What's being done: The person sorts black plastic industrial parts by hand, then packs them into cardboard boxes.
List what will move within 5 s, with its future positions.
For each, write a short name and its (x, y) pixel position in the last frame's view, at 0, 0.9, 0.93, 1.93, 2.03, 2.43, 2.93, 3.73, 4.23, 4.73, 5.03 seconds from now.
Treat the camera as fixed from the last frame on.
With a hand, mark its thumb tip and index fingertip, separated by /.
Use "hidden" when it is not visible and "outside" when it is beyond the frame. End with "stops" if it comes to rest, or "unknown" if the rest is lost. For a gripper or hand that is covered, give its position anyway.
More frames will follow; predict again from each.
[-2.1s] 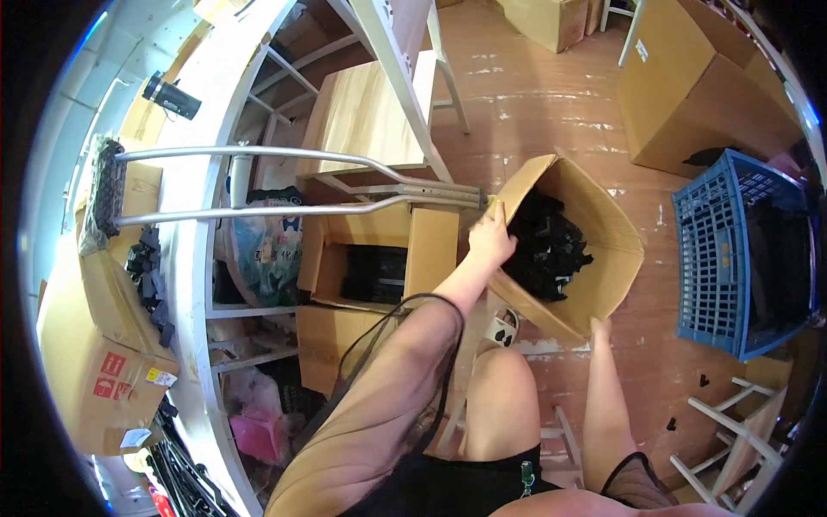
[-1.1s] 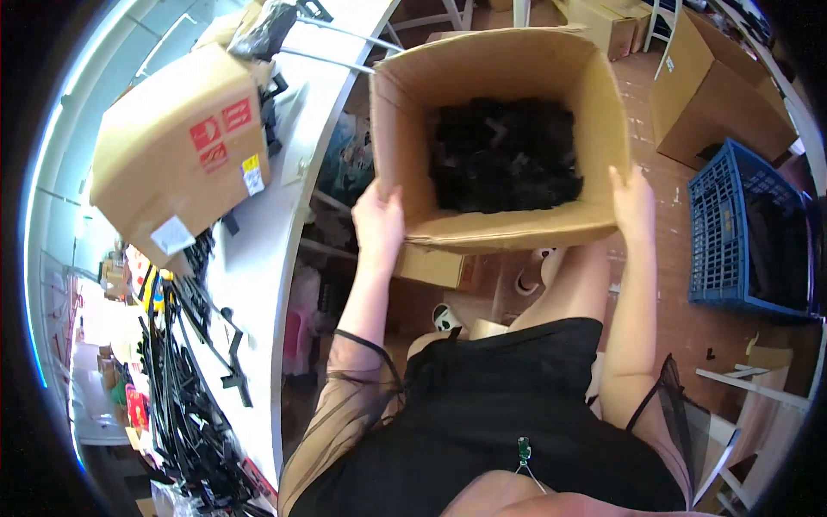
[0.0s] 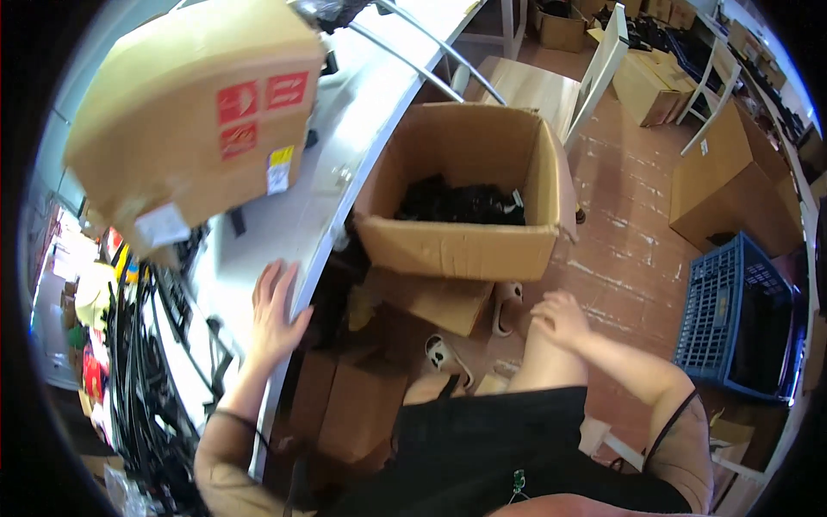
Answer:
large cardboard box with red labels: (194, 119) (194, 119) (194, 119) (194, 119) (194, 119) (193, 93) (217, 142) (261, 149) (265, 154) (249, 154) (256, 146)
left hand: (303, 316)/(291, 270) (324, 350)/(303, 308) (328, 349)/(305, 307) (330, 287)/(287, 294) (330, 286)/(285, 292) (325, 288)/(281, 297) (175, 324)/(184, 333) (213, 87)/(198, 120) (238, 106)/(203, 153) (282, 121)/(241, 193) (314, 127)/(264, 186)
right hand: (534, 325)/(535, 314) (590, 270)/(591, 264) (604, 265)/(605, 259) (121, 67)/(95, 59) unknown

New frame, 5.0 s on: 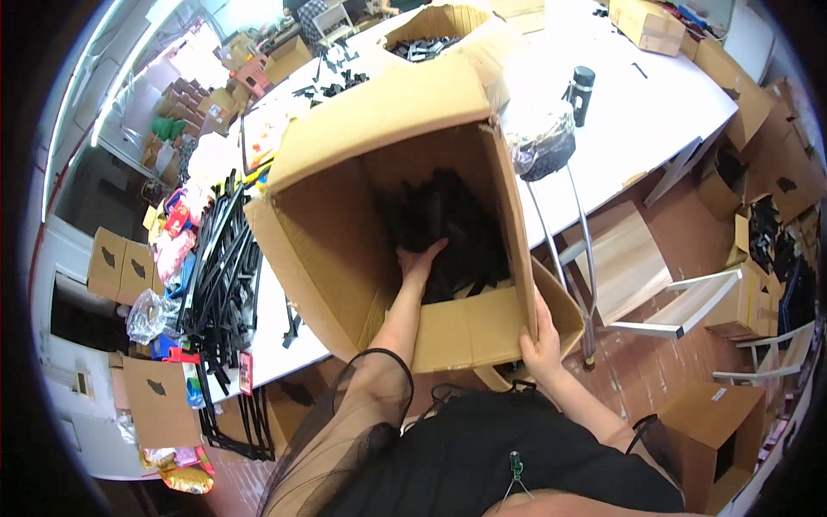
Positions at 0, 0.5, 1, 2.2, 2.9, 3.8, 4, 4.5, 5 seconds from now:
large cardboard box with red labels: (401, 220) (393, 226) (394, 217) (424, 227) (417, 184) (437, 199) (401, 222) (399, 225) (415, 224)
bundle of black plastic strips: (420, 226) (407, 223) (406, 220) (411, 222) (486, 192) (603, 328) (574, 357) hidden hidden
left hand: (441, 245)/(393, 239) (433, 234)/(402, 245) (435, 228)/(407, 243) (445, 230)/(441, 228) (481, 228)/(436, 193) (579, 381)/(581, 342) (546, 366)/(566, 335) (483, 378)/(505, 358) (446, 255)/(500, 240)
right hand: (524, 335)/(531, 287) (523, 340)/(531, 294) (525, 339)/(532, 292) (535, 331)/(548, 295) (547, 248)/(545, 209) (523, 217)/(521, 203) (537, 220)/(530, 216) (530, 232)/(526, 197) (535, 298)/(533, 243)

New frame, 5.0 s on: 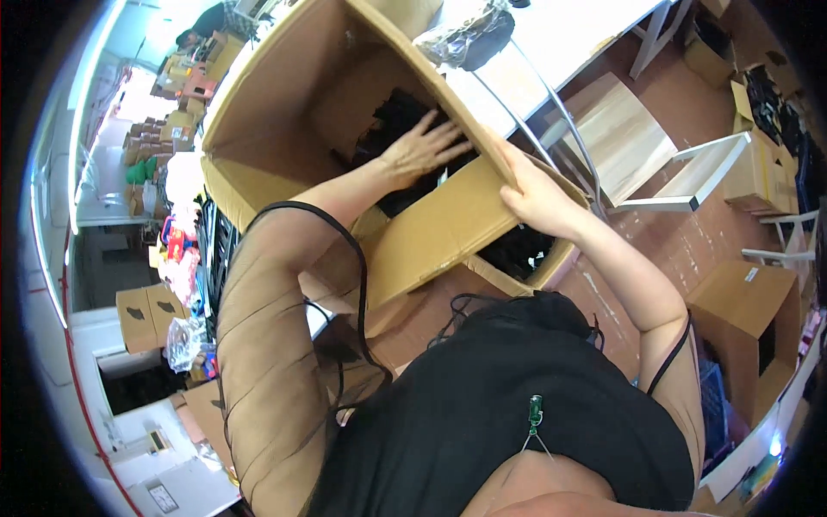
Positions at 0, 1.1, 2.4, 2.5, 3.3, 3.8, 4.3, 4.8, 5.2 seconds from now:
large cardboard box with red labels: (362, 149) (361, 130) (351, 163) (347, 164) (349, 145) (346, 150) (348, 149) (346, 149) (347, 139)
bundle of black plastic strips: hidden (423, 139) (531, 272) (507, 251) hidden hidden hidden hidden hidden
bundle of black plastic strips: hidden hidden hidden hidden hidden hidden (410, 137) (417, 150) (392, 145)
left hand: (419, 170)/(467, 138) (414, 155)/(423, 134) (512, 276)/(519, 255) (494, 253)/(510, 227) (447, 179)/(457, 134) (430, 183)/(440, 128) (406, 177)/(438, 124) (428, 168)/(444, 143) (405, 154)/(414, 138)
right hand: (510, 188)/(491, 129) (506, 187)/(487, 124) (486, 153)/(474, 90) (481, 154)/(467, 91) (486, 199)/(471, 130) (484, 193)/(469, 123) (487, 196)/(471, 125) (494, 220)/(480, 148) (481, 183)/(470, 116)

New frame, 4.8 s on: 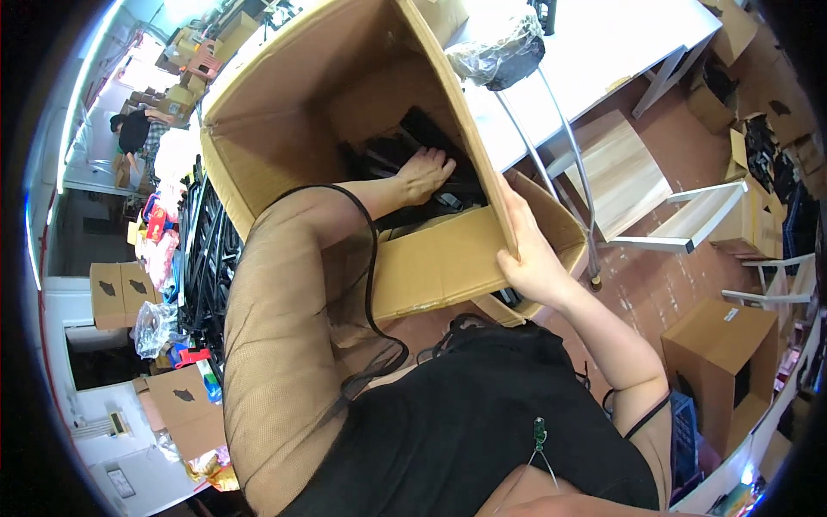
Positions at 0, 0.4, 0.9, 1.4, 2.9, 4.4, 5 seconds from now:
large cardboard box with red labels: (359, 155) (362, 144) (352, 136) (358, 173) (333, 157) (315, 181) (313, 181)
bundle of black plastic strips: (420, 165) (399, 157) (438, 296) (491, 264) hidden hidden hidden
bundle of black plastic strips: hidden hidden hidden (407, 172) (401, 178) (494, 309) hidden
left hand: (429, 185)/(448, 161) (411, 168)/(423, 152) (410, 322)/(444, 258) (513, 342)/(544, 286) (391, 165)/(403, 153) (458, 317)/(468, 290) (330, 173)/(333, 169)
right hand: (504, 248)/(500, 174) (495, 209)/(492, 139) (485, 193)/(484, 119) (488, 203)/(486, 127) (465, 243)/(461, 169) (434, 215)/(426, 132) (438, 217)/(435, 144)

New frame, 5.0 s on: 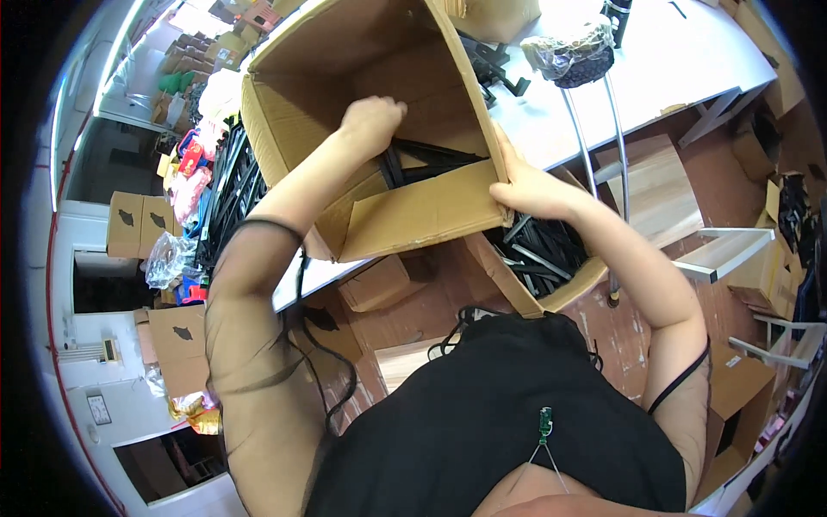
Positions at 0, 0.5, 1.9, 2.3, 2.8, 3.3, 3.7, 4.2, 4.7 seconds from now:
large cardboard box with red labels: (377, 129) (380, 132) (377, 131) (376, 120) (387, 126) (388, 124) (391, 137) (374, 159) (374, 152)
bundle of black plastic strips: (420, 160) (407, 160) (431, 171) (426, 165) (342, 58) (541, 283) hidden hidden hidden
single black plastic strip: hidden hidden hidden hidden hidden hidden (433, 175) (447, 178) (455, 180)
left hand: (391, 128)/(395, 125) (382, 163)/(390, 157) (435, 187)/(443, 160) (427, 183)/(433, 156) (320, 83)/(339, 61) (526, 288)/(546, 266) (531, 284)/(545, 263) (391, 198)/(388, 190) (427, 185)/(430, 170)
right hand: (493, 189)/(502, 121) (495, 236)/(508, 159) (501, 238)/(511, 161) (497, 231)/(507, 158) (481, 181)/(497, 116) (463, 126)/(485, 107) (484, 179)/(496, 127) (486, 261)/(505, 186) (495, 248)/(510, 174)

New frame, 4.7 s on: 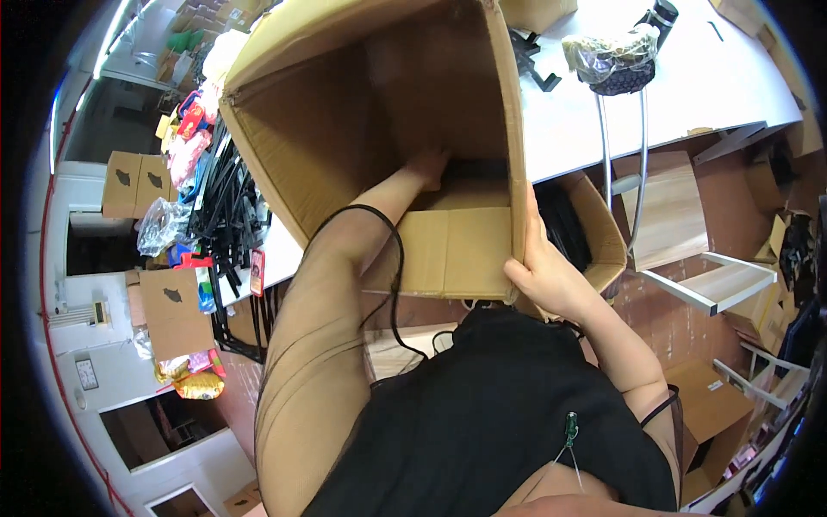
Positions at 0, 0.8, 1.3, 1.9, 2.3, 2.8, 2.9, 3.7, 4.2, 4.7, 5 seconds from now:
large cardboard box with red labels: (385, 142) (415, 108) (416, 133) (402, 111) (406, 105) (397, 125) (417, 117) (749, 203) (768, 250) (738, 215) (738, 215)
metal crutch with wrapped pad: (624, 142) (624, 142) (624, 142) (624, 142) (611, 124) (620, 141) (643, 157) (705, 340) (689, 413) (684, 384) (677, 279)
single black plastic strip: (465, 169) (381, 77) hidden hidden hidden hidden hidden hidden hidden hidden hidden
left hand: (436, 172)/(440, 156) (326, 150)/(332, 113) (527, 292)/(567, 263) (381, 263)/(392, 223) (372, 257)/(399, 223) (366, 275)/(396, 246) (363, 274)/(395, 246) (569, 176)/(600, 180) (695, 208)/(700, 207) (591, 264)/(619, 256) (492, 256)/(510, 234)
right hand: (509, 262)/(534, 183) (507, 163)/(535, 117) (490, 160)/(520, 107) (526, 155)/(523, 131) (572, 110)/(592, 105) (592, 120)/(597, 129) (628, 142)/(631, 151) (691, 351)/(691, 347) (662, 425)/(656, 417) (659, 396)/(659, 390) (660, 302)/(667, 291)

